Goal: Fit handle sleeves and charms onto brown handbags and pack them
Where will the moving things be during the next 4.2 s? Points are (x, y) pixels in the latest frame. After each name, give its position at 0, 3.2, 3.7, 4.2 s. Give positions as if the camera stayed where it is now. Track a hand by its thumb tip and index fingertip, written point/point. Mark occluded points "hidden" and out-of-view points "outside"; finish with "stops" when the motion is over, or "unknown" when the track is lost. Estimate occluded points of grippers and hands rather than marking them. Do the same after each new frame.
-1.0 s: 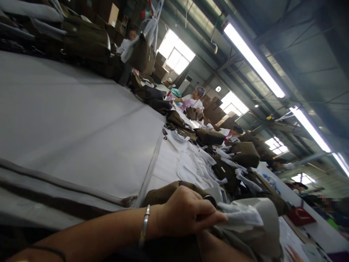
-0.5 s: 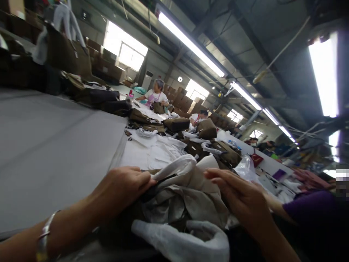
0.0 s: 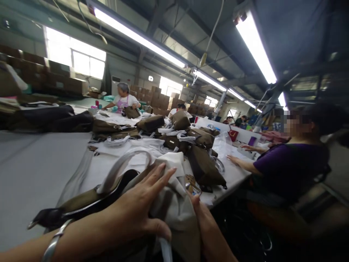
brown handbag with white-wrapped handles: (128, 204) (145, 194) (143, 206) (135, 206)
right hand: (197, 192)/(174, 190) (167, 179)/(162, 177) (157, 181)/(154, 182) (169, 177)/(163, 183)

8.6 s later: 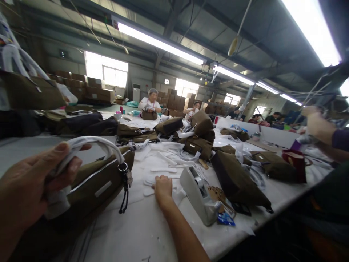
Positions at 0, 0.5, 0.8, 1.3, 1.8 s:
brown handbag with white-wrapped handles: hidden (90, 190) (109, 200) (143, 218) (143, 231)
small white wrapping strip: (150, 183) (151, 172) (169, 162) (153, 178) (151, 189)
right hand: (153, 185)/(155, 182) (155, 173)/(152, 175) (169, 165)/(164, 171) (155, 177)/(151, 195) (164, 211)/(163, 221)

